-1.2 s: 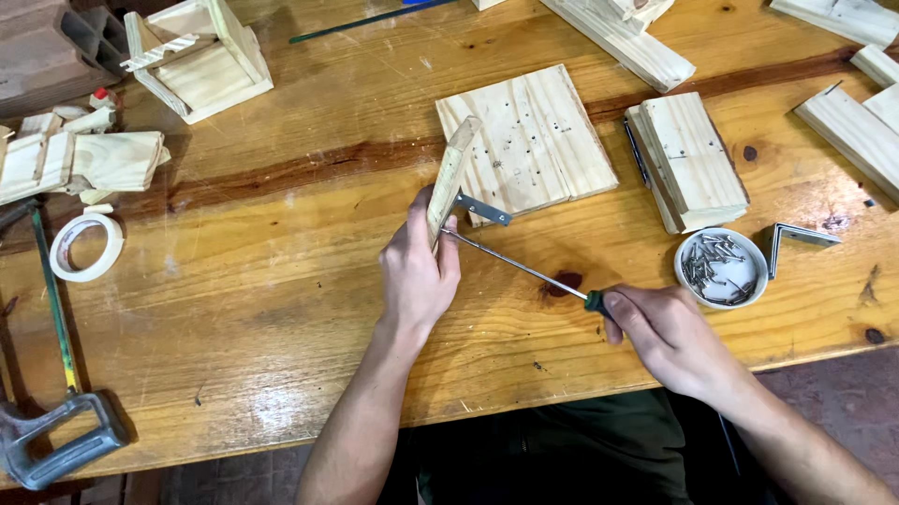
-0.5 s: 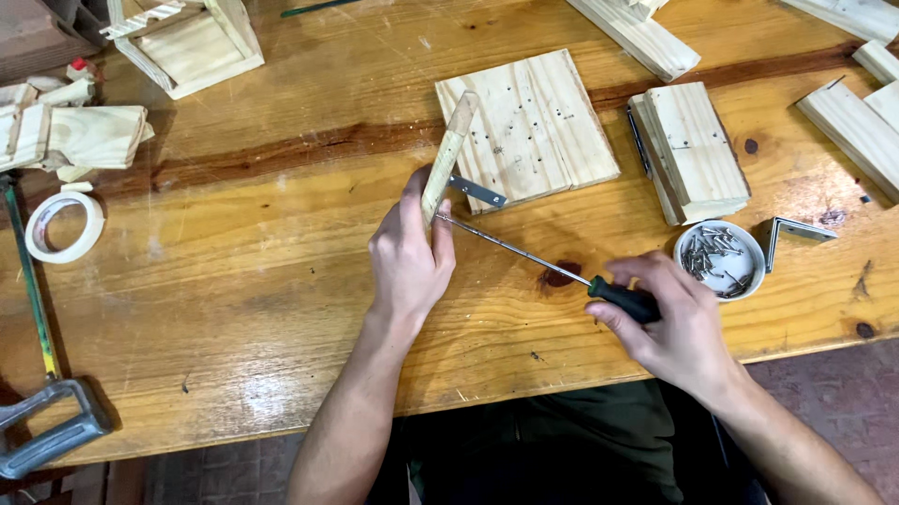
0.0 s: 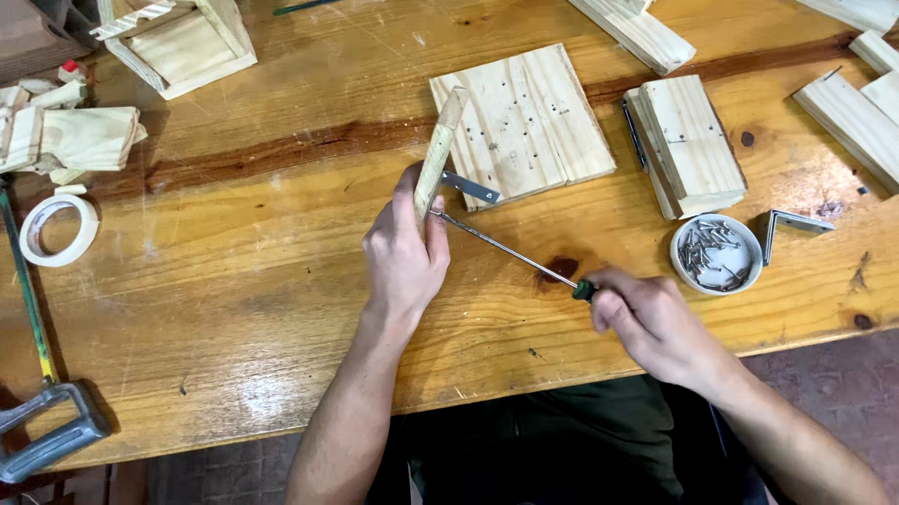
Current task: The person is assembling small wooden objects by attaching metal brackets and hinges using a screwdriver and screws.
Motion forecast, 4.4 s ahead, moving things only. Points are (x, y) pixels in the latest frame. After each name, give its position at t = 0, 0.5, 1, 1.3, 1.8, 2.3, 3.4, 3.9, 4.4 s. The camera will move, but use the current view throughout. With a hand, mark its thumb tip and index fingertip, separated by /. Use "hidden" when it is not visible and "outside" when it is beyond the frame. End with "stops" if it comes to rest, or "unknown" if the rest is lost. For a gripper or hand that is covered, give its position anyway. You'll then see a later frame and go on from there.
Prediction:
green and black screwdriver: (548, 272) (550, 268) (552, 267) (548, 271) (655, 224) (627, 206) (635, 217) stops
small rectangular wooden plank: (438, 154) (437, 157) (435, 156) (433, 155) (455, 190) (510, 226) (484, 215) (561, 263) (562, 285)
metal L-bracket: (466, 185) (468, 187) (467, 188) (467, 188) (489, 207) (535, 245) (519, 233) (582, 279) (666, 285)
small metal screw: (434, 212) (436, 213) (435, 212) (433, 212) (452, 219) (495, 246) hidden hidden hidden
left hand: (435, 202)/(417, 170) (435, 203)/(418, 172) (434, 203)/(415, 171) (434, 202)/(412, 170) (468, 212)/(454, 195) (514, 239)/(507, 209) (487, 233)/(482, 207) (564, 267)/(562, 247) (581, 288)/(563, 230)
right hand: (600, 285)/(584, 300) (597, 286)/(583, 281) (580, 294)/(575, 262) (597, 289)/(569, 280) (655, 249)/(671, 238) (631, 229)/(647, 230) (647, 258)/(661, 261) (684, 274)/(698, 266) (684, 295)/(679, 283)

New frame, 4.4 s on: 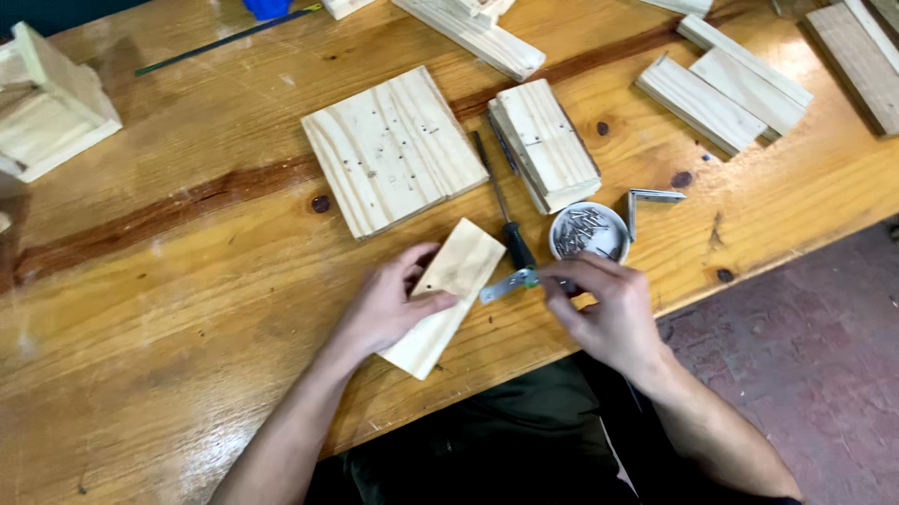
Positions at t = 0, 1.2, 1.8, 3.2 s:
small rectangular wooden plank: (441, 296) (458, 274) (458, 274) (543, 123)
metal L-bracket: (517, 281) (655, 194) (672, 194) (672, 194)
left hand: (457, 296)/(438, 242) (652, 237)/(633, 209) (555, 296)/(549, 257) (444, 243)/(441, 203)
right hand: (543, 285)/(535, 275) (667, 200)/(674, 188) (564, 262)/(559, 229) (537, 182)/(584, 129)

